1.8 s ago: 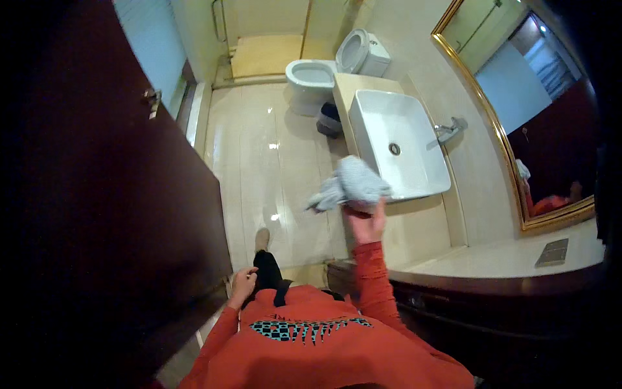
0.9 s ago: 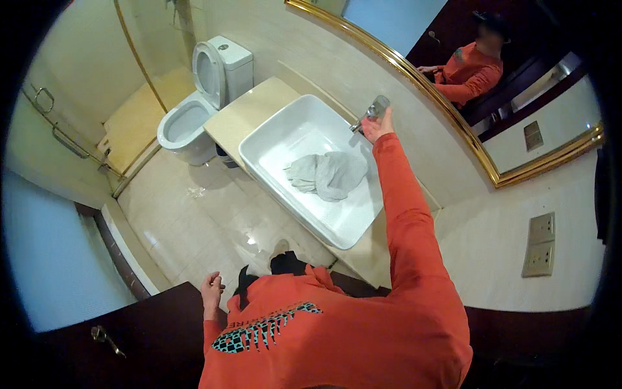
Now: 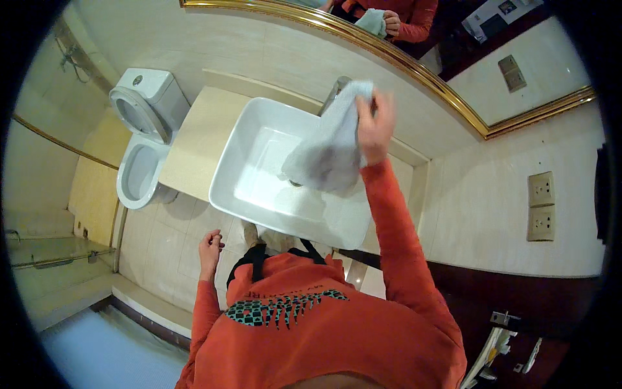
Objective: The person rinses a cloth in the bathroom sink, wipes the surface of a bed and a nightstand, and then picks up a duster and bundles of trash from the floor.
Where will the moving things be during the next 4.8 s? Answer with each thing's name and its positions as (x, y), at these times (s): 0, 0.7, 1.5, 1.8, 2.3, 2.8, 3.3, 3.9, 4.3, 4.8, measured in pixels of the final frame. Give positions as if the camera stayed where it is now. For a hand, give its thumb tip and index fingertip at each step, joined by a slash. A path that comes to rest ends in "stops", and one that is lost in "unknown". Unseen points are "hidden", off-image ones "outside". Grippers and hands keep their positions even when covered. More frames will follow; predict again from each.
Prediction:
light gray cloth: (332, 144) (313, 144) (303, 180) (295, 179) (303, 160) (286, 172) (290, 169) (287, 168) (306, 157) (294, 174)
left hand: (217, 236)/(219, 231) (222, 225)/(225, 222) (220, 239)/(222, 235) (222, 238)/(224, 234) (223, 242)/(224, 238) (220, 238)/(222, 233) (217, 234)/(220, 230) (214, 236)/(216, 232) (210, 240)/(213, 236) (221, 219)/(226, 215)
right hand: (359, 100)/(365, 99) (324, 144)/(328, 123) (359, 125)/(345, 123) (300, 157)/(316, 146) (331, 153)/(335, 152) (312, 153)/(314, 149) (358, 92)/(344, 93) (291, 168)/(298, 150) (324, 161)/(321, 167) (307, 159)/(313, 164)

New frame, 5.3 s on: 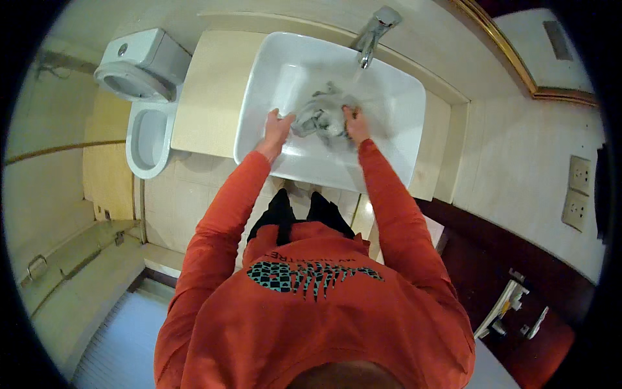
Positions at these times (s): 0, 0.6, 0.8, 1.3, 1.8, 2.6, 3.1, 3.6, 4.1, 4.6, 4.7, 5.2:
light gray cloth: (322, 116) (334, 127) (328, 127) (330, 114) (330, 123) (327, 119) (335, 93) (329, 95) (335, 87) (311, 99) (305, 106) (313, 94)
left hand: (293, 114)/(279, 111) (301, 92)/(289, 72) (310, 113)/(311, 96) (295, 95)/(292, 72) (312, 130)/(311, 104) (317, 120)/(322, 102) (319, 94)/(321, 73) (320, 101)/(317, 96) (302, 80)/(301, 55) (306, 110)/(307, 124) (303, 106)/(306, 109) (310, 108)/(312, 100)
right hand: (344, 108)/(359, 106) (368, 105)/(377, 102) (338, 106)/(337, 108) (354, 105)/(373, 90) (351, 130)/(353, 117) (338, 127)/(344, 109) (359, 114)/(363, 101) (334, 98)/(340, 94) (373, 100)/(378, 86) (314, 114)/(318, 105) (301, 130)/(306, 119) (293, 112)/(295, 99)

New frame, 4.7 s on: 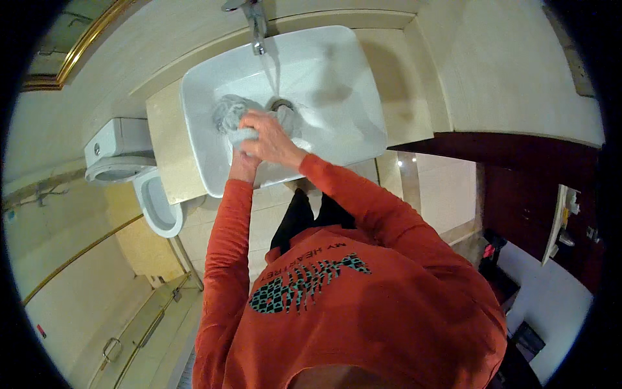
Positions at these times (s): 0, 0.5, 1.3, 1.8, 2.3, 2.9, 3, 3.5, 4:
light gray cloth: (243, 119) (244, 104) (230, 118) (255, 115) (260, 113) (268, 107) (270, 102) (247, 122) (259, 103)
left hand: (245, 119)/(256, 117) (251, 117)/(253, 107) (225, 112)/(240, 105) (244, 109)/(251, 101) (232, 105)/(245, 106) (225, 108)/(240, 109) (205, 117)/(213, 122) (233, 117)/(249, 109) (226, 104)/(215, 104)
right hand: (244, 144)/(246, 131) (229, 132)/(227, 119) (226, 145)/(219, 137) (250, 114)/(255, 110) (276, 106)/(276, 95) (279, 84)/(291, 72) (309, 74)/(325, 62) (232, 128)/(228, 115) (297, 110)/(308, 109)

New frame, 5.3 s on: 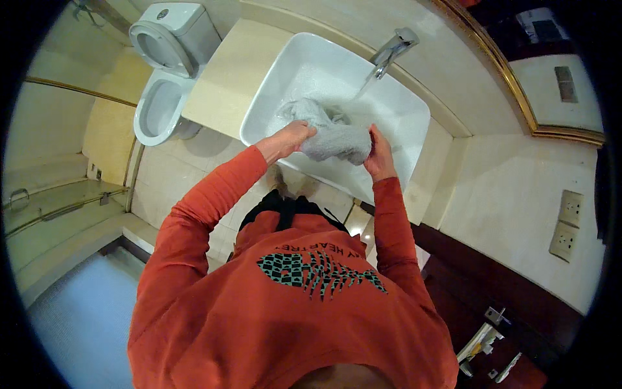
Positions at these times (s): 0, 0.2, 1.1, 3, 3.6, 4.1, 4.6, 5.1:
light gray cloth: (330, 136) (326, 136) (369, 131) (328, 119) (321, 107) (332, 120) (322, 96) (323, 107)
left hand: (318, 131)/(316, 129) (323, 117)/(328, 106) (364, 98)/(360, 99) (320, 101)/(308, 106) (316, 94)/(323, 96) (343, 117)/(357, 99) (311, 115)/(314, 98) (324, 102)/(327, 105)
right hand: (373, 126)/(363, 125) (335, 148)/(327, 144) (390, 131)/(393, 110) (353, 123)/(360, 123) (331, 101)/(335, 99) (349, 105)/(341, 101) (317, 83)/(318, 81) (330, 107)/(331, 108)

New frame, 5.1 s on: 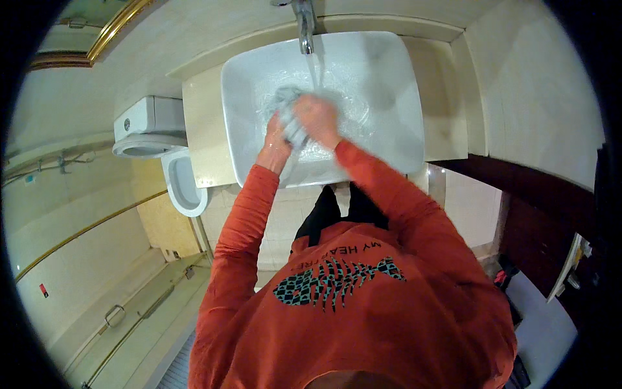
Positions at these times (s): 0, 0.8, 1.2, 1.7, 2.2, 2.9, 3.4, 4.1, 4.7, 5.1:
light gray cloth: (291, 112) (288, 123) (311, 111) (261, 135) (315, 110) (290, 123) (316, 119) (319, 112) (269, 136) (306, 120)
left hand: (288, 107)/(295, 104) (255, 131)/(264, 116) (263, 104)/(261, 102) (254, 113)/(266, 107) (276, 110)/(280, 107) (293, 110)/(305, 105) (278, 114)/(275, 108) (291, 101)/(299, 103) (267, 121)/(272, 110) (285, 108)/(283, 106)
right hand: (295, 109)/(298, 107) (251, 143)/(242, 129) (345, 91)/(356, 86) (256, 129)/(248, 120) (359, 88)/(361, 86) (280, 104)/(284, 88) (350, 97)/(361, 84) (337, 90)/(340, 87) (261, 132)/(258, 118) (321, 95)/(328, 92)

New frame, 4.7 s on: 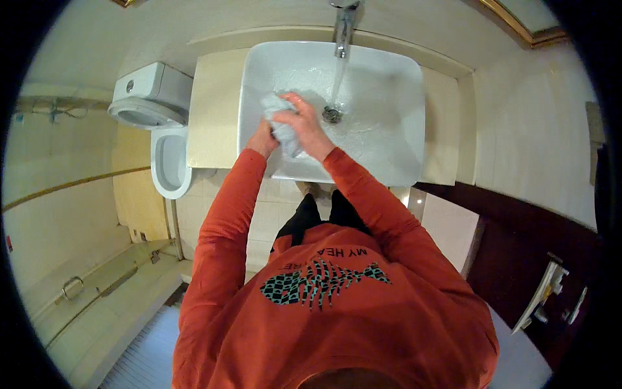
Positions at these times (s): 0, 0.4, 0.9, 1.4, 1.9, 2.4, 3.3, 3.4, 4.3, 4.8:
light gray cloth: (281, 122) (318, 117) (333, 126) (316, 121) (322, 117) (321, 120) (326, 124) (328, 121) (343, 109) (338, 109)
left hand: (281, 108)/(287, 100) (304, 100)/(299, 99) (322, 121)/(314, 111) (299, 99)/(322, 103) (313, 109)/(314, 100) (301, 119)/(293, 109) (296, 123)/(295, 125) (298, 126)/(297, 130) (298, 95)/(291, 100) (326, 93)/(313, 92)
right hand: (279, 113)/(277, 100) (337, 98)/(343, 98) (360, 113)/(359, 114) (347, 106)/(336, 121) (334, 115)/(323, 123) (358, 106)/(355, 107) (368, 125)/(376, 112) (366, 130)/(372, 116) (398, 103)/(395, 92) (364, 106)/(367, 88)

